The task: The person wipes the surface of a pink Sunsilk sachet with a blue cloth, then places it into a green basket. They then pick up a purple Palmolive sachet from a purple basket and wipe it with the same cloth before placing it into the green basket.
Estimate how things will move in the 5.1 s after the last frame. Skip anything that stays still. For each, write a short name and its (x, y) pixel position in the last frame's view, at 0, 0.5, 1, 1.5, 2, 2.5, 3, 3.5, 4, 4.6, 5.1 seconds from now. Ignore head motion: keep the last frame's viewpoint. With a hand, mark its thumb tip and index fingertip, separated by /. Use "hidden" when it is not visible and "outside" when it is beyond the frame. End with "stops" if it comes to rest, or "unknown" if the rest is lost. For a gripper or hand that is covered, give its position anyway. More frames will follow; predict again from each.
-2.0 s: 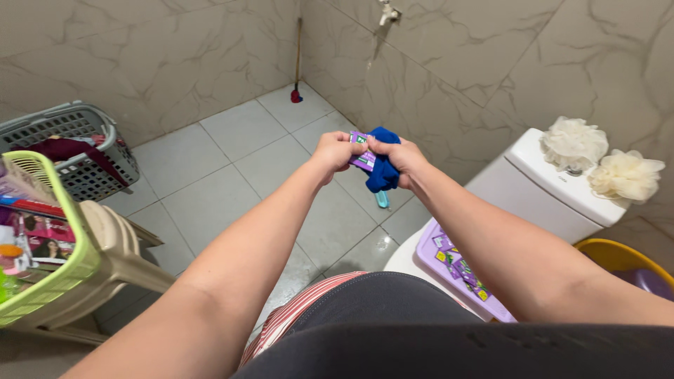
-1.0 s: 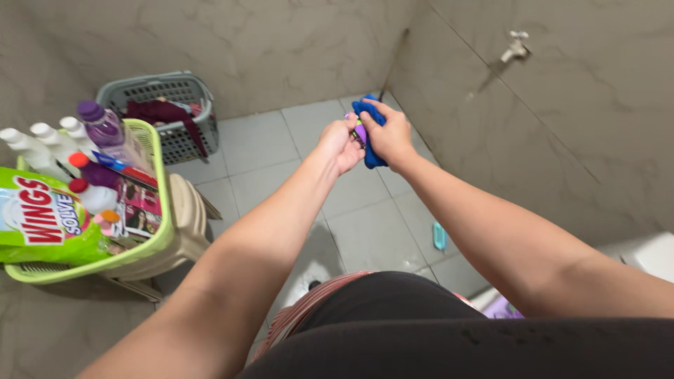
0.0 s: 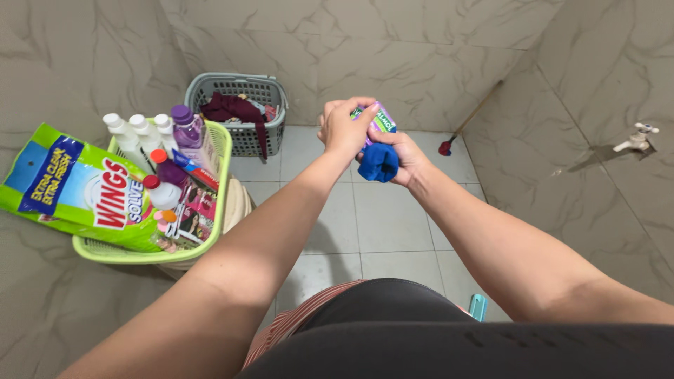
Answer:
purple Palmolive sachet: (379, 120) (357, 121) (331, 125) (335, 145) (311, 161) (287, 176) (265, 176) (258, 173) (214, 183) (166, 200) (164, 205)
blue cloth: (378, 162) (367, 160) (369, 139) (351, 145) (326, 165) (301, 182) (303, 180) (291, 189) (288, 171) (280, 199) (265, 219)
left hand: (377, 108)/(368, 105) (353, 111)/(343, 113) (324, 117)/(326, 111) (328, 123)/(338, 119) (306, 137)/(316, 134) (274, 150)/(283, 148) (252, 165)/(257, 160) (260, 166)/(258, 164) (205, 178)/(206, 179) (160, 200)/(158, 201) (167, 189)/(172, 188)
right hand: (368, 125)/(357, 128) (357, 124)/(352, 129) (384, 103)/(376, 118) (344, 132)/(343, 118) (315, 155)/(315, 143) (280, 169)/(280, 147) (292, 144)/(286, 154) (265, 167)/(266, 164) (269, 121)/(271, 145) (269, 156)/(267, 177) (261, 179)/(258, 194)

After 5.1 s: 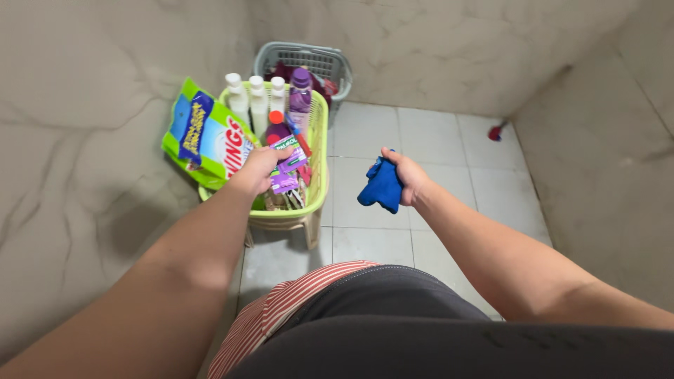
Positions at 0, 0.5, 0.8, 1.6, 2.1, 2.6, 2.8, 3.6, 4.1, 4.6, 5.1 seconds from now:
purple Palmolive sachet: (286, 163) (292, 172) (289, 174) (295, 186) (296, 192) (301, 187) (306, 178) (305, 185) (306, 188) hidden hidden
blue cloth: (381, 186) (387, 191) (388, 188) (394, 189) (394, 188) (394, 188) (395, 188) (403, 191) stops
left hand: (292, 148)/(294, 149) (293, 153)/(294, 158) (291, 163)/(285, 162) (297, 172)/(282, 173) (292, 179)/(289, 177) (299, 175)/(297, 172) (296, 173)/(297, 167) (298, 169)/(289, 170) (300, 171)/(291, 172) stops
right hand: (383, 148)/(377, 163) (395, 154)/(387, 168) (396, 152)/(389, 167) (402, 155)/(394, 169) (401, 154)/(395, 166) (402, 154)/(396, 168) (403, 154)/(396, 168) (412, 157)/(405, 170) stops

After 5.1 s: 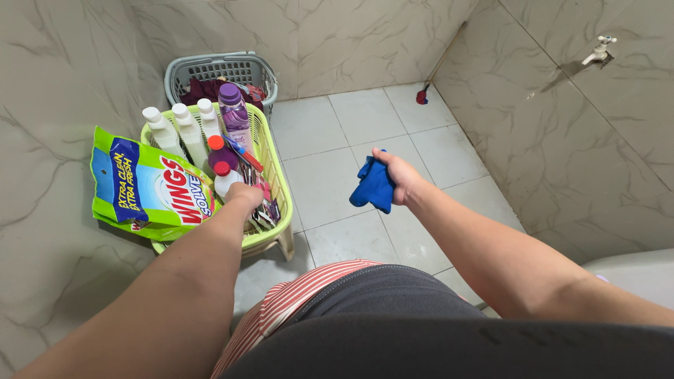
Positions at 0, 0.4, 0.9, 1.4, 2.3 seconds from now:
blue cloth: (373, 185) (375, 184) (358, 183) (344, 172) (357, 179)
left hand: (258, 192)/(249, 197) (256, 189)/(255, 193) (269, 194)/(270, 193) (281, 214)/(284, 213) (286, 198)/(277, 189)
right hand: (374, 148)/(369, 163) (376, 147)/(370, 163) (361, 146)/(353, 163) (350, 137)/(341, 151) (366, 145)/(356, 157)

